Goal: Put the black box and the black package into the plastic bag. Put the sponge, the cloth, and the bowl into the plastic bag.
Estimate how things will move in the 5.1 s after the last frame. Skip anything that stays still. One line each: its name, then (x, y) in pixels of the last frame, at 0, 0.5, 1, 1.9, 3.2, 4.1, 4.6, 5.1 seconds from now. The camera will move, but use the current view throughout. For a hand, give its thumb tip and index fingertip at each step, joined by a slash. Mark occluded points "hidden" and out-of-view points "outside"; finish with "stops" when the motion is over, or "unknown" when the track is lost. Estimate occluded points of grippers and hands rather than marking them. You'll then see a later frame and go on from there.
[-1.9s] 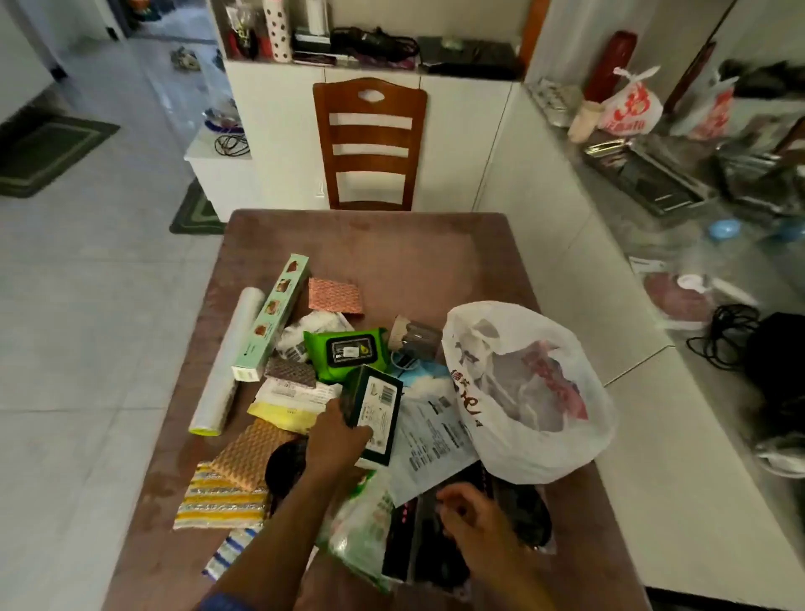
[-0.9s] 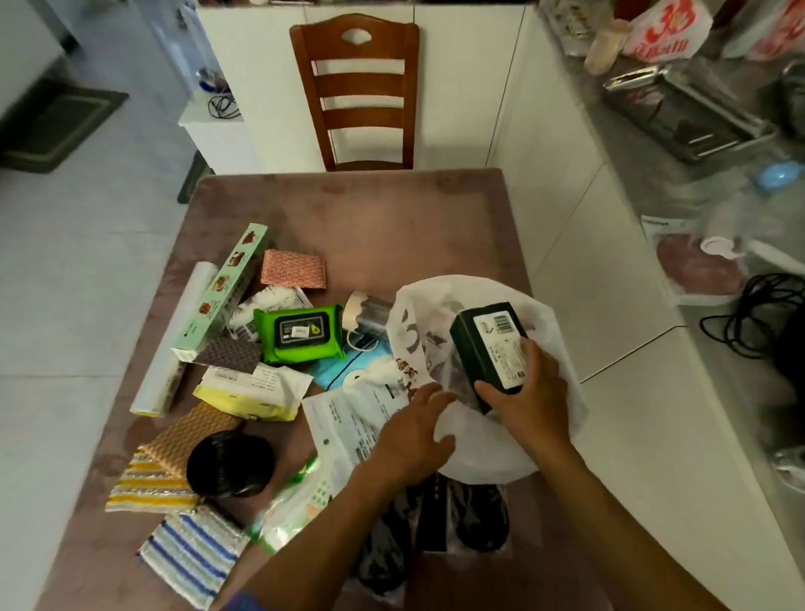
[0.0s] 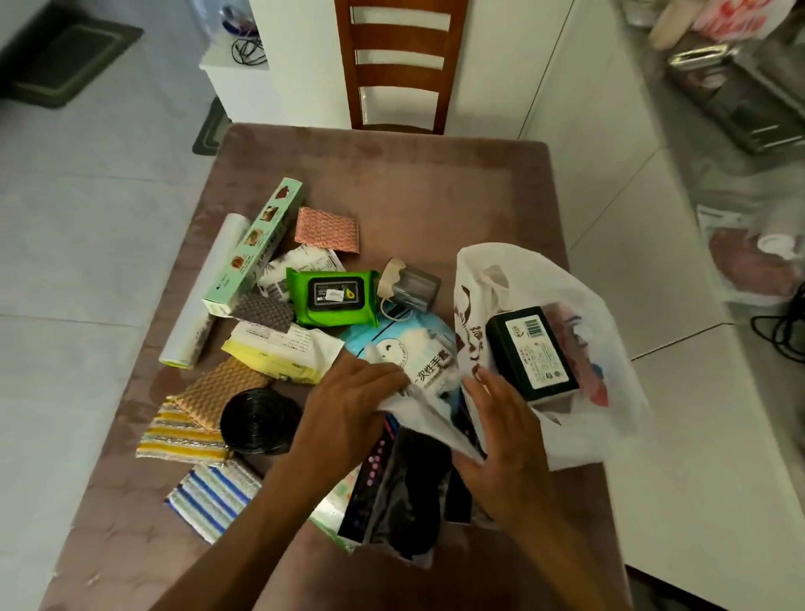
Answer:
white plastic shopping bag: (547, 359) (536, 363) (518, 367) (518, 367) (524, 367) (509, 382) stops
flat white printed pouch: (421, 406) (525, 315) (480, 388) (480, 388) hidden hidden hidden hidden
black plastic packages: (413, 491) (413, 491) (413, 491) (402, 452) (490, 369) (529, 375) stops
green and white glove package: (333, 510) (333, 510) (333, 510) (333, 510) (333, 510) (371, 478) (338, 495) (381, 425)
brown woven sponge: hidden hidden hidden (410, 539) (410, 539) (403, 524) (340, 519) (370, 460)
left hand: (382, 404)/(408, 376) (465, 432)/(497, 383) (416, 449)/(386, 398) (373, 458)/(375, 436) (433, 391)/(436, 344) (367, 484)/(337, 443) (334, 499)/(329, 486) (357, 470)/(358, 419)
right hand: (446, 443)/(454, 384) (534, 360)/(551, 332) (474, 417)/(484, 378) (464, 478)/(500, 470) (521, 352)/(524, 321) (417, 513)/(430, 511) (348, 534)/(349, 499) (381, 489)/(409, 433)

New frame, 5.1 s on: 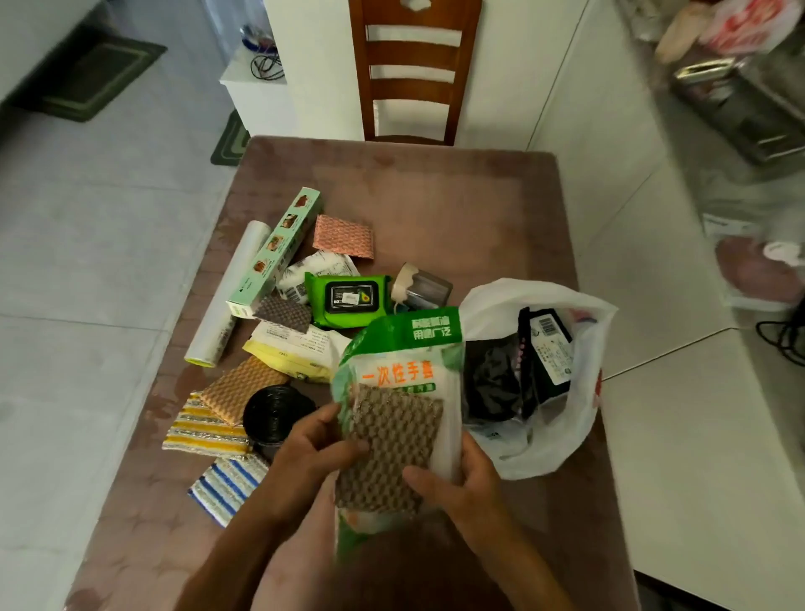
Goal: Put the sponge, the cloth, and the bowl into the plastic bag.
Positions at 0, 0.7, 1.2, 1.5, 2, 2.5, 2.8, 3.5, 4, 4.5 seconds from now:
white plastic shopping bag: (535, 378) (521, 358) (507, 360) (511, 376) (521, 376) (530, 378) (523, 379) stops
green and white glove package: (400, 416) (550, 426) (491, 341) (500, 385) stops
brown woven sponge: (389, 448) (534, 421) (470, 340) (472, 385) stops
blue striped cloth: (228, 486) (228, 486) (228, 486) (228, 486) (228, 486) (228, 486) (234, 495) (255, 504) (483, 395) (542, 379)
round black roll: (277, 417) (277, 417) (277, 417) (277, 417) (277, 417) (277, 417) (277, 417) (320, 435) (554, 390) (512, 364)
left hand: (378, 456)/(377, 410) (461, 335)/(475, 277) (479, 425)/(486, 404) (477, 480)/(456, 449) (480, 429)/(485, 432) (361, 430)/(370, 419) (244, 472)/(203, 455) (261, 492)/(260, 462) (447, 403)/(445, 382) (508, 367)/(518, 312)
right hand: (400, 475)/(425, 426) (544, 423)/(561, 378) (511, 370)/(512, 342) (529, 422)/(535, 402) (528, 438)/(559, 462) (414, 434)/(417, 431) (302, 444)/(302, 392) (295, 455)/(329, 388) (544, 382)/(567, 356) (551, 402)/(554, 378)

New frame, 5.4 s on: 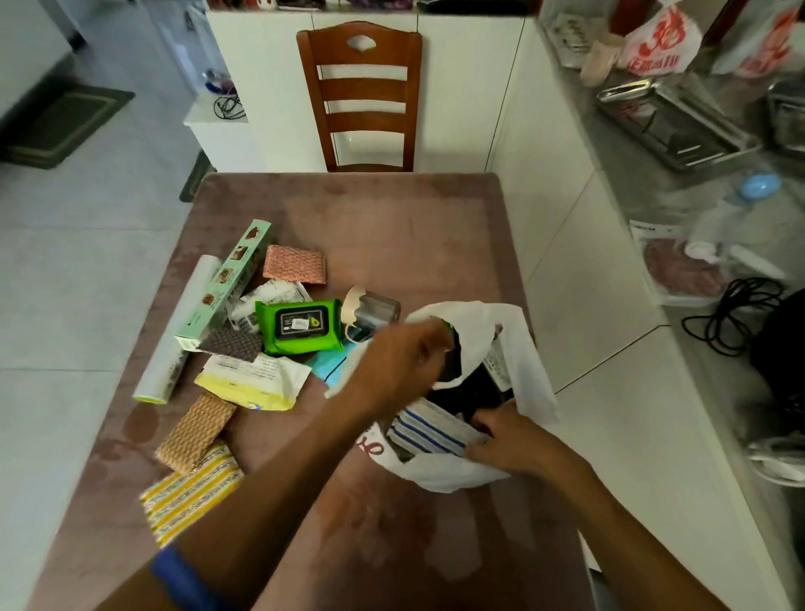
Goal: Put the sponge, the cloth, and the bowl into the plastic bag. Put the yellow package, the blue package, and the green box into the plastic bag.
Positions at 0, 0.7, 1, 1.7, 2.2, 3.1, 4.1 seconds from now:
white plastic shopping bag: (453, 397) (450, 392) (440, 394) (418, 397) (418, 397) (444, 396) (408, 391)
blue striped cloth: (434, 430) (446, 441) stops
orange woven sponge: (196, 433) (196, 433) (196, 433) (200, 430) (204, 429) (419, 329) (419, 329)
yellow striped cloth: (191, 494) (191, 494) (191, 494) (191, 494) (213, 499) (399, 363) (399, 363)
gray woven sponge: (231, 344) (231, 344) (231, 344) (231, 344) (231, 344) (231, 344) (134, 394)
left hand: (440, 347)/(449, 341) (412, 342)/(410, 281) (405, 373)/(423, 361) (196, 451)/(176, 434) (198, 465)/(191, 427) (336, 347)/(334, 317) (125, 395)/(118, 397)
right hand: (463, 450)/(470, 438) (498, 475)/(514, 434) (490, 383)/(502, 348) (222, 542)/(245, 517) (178, 455)/(230, 433) (437, 378)/(451, 346) (232, 412)/(258, 354)

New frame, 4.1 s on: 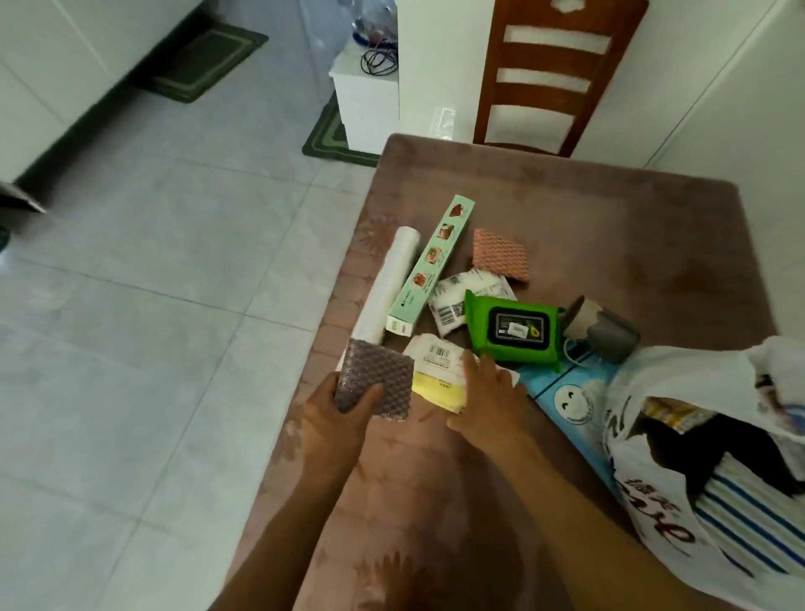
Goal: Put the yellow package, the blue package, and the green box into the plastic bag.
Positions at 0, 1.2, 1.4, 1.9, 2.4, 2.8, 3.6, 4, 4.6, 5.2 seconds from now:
white plastic shopping bag: (717, 460) (785, 471) (776, 462) (776, 493) (758, 485) (758, 485) (758, 485) (758, 485) outside (775, 466)
gray woven sponge: (375, 380) (773, 484) stops
yellow and white package: (447, 374) outside outside stops
gray translucent cup: (600, 331) (600, 331) (600, 331) (600, 331) (600, 331) (604, 326) (624, 352) outside outside outside
blue glove package: (574, 403) (574, 403) (574, 403) (574, 403) (574, 403) (572, 402) (532, 509) (550, 518) (550, 518) (563, 524)
left hand: (379, 384)/(363, 382) (774, 394)/outside (746, 370)/(771, 305) outside (552, 418)/(543, 399) (559, 393)/(557, 396) (481, 476)/(469, 458) (747, 534)/(778, 474) outside (542, 485)/(500, 454)
right hand: (444, 414)/(472, 354) outside outside outside (665, 362)/(650, 342) (620, 329)/(626, 269) (630, 385)/(655, 346) outside outside outside/(709, 578)

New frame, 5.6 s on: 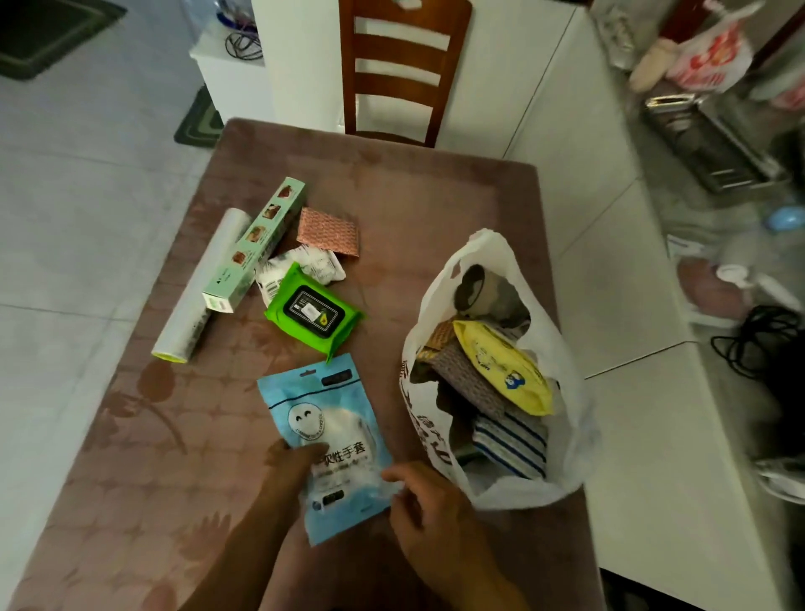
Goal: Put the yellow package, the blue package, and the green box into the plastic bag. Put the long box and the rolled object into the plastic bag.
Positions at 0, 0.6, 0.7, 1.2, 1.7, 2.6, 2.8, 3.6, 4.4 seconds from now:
white plastic shopping bag: (497, 378) (479, 376) (485, 374) (508, 372) (519, 371) (539, 373) (518, 385) (504, 398) (504, 398)
blue glove package: (330, 447) (647, 362) (578, 380) (486, 368) (514, 409) stops
green wipes pack: (312, 312) (312, 312) (312, 312) (312, 312) (312, 312) (312, 312) (312, 312) (312, 312) (302, 373)
long mint green box: (255, 243) (255, 243) (255, 243) (255, 243) (255, 243) (255, 243) (255, 243) (255, 243) (233, 284)
left hand: (330, 455)/(317, 437) (449, 380)/(448, 358) (441, 387)/(427, 350) (451, 394)/(444, 340) (455, 346)/(459, 296) (462, 223)/(476, 193) (450, 273)/(465, 235) (269, 327)/(267, 308) (237, 368)/(220, 340)
right hand: (388, 487)/(379, 465) (592, 397)/(616, 375) (564, 424)/(570, 393) (535, 409)/(533, 387) (558, 437)/(576, 437) (745, 330)/(775, 338) (705, 349)/(724, 335) (296, 390)/(292, 378) (282, 413)/(338, 363)

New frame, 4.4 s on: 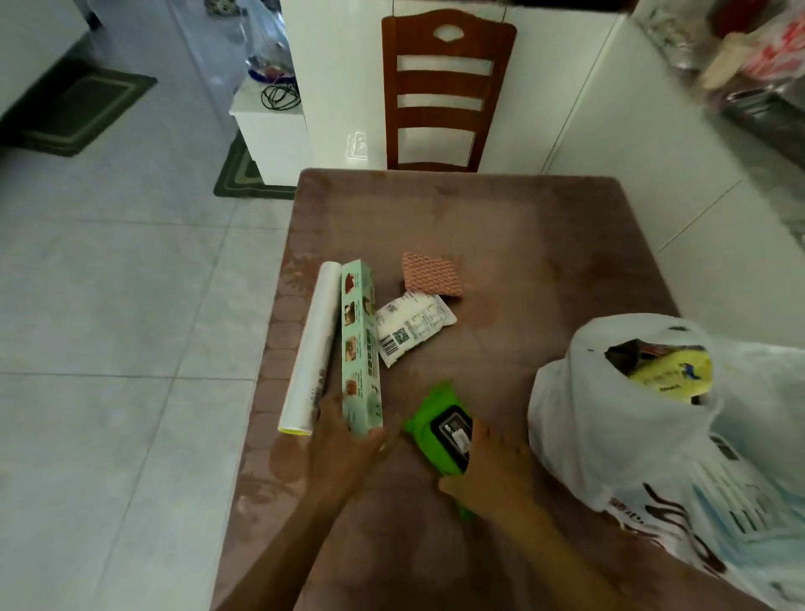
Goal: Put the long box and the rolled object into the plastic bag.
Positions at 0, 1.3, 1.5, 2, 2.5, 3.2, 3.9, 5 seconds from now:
white plastic shopping bag: (667, 447) (667, 447) (667, 447) (667, 447) (702, 456) (724, 472) (722, 457) (642, 427)
green wipes pack: (449, 438) (751, 452) (725, 415) stops
long mint green box: (360, 346) (758, 318) outside outside outside (699, 444) (717, 453) (717, 453)
left hand: (384, 441)/(354, 410) outside outside outside/(803, 417) (800, 361)/outside outside (762, 395)/(762, 367) (342, 397)/(300, 340)
right hand: (439, 488)/(479, 421) outside outside outside outside (794, 482)/(770, 422) outside (407, 341)/(426, 303)

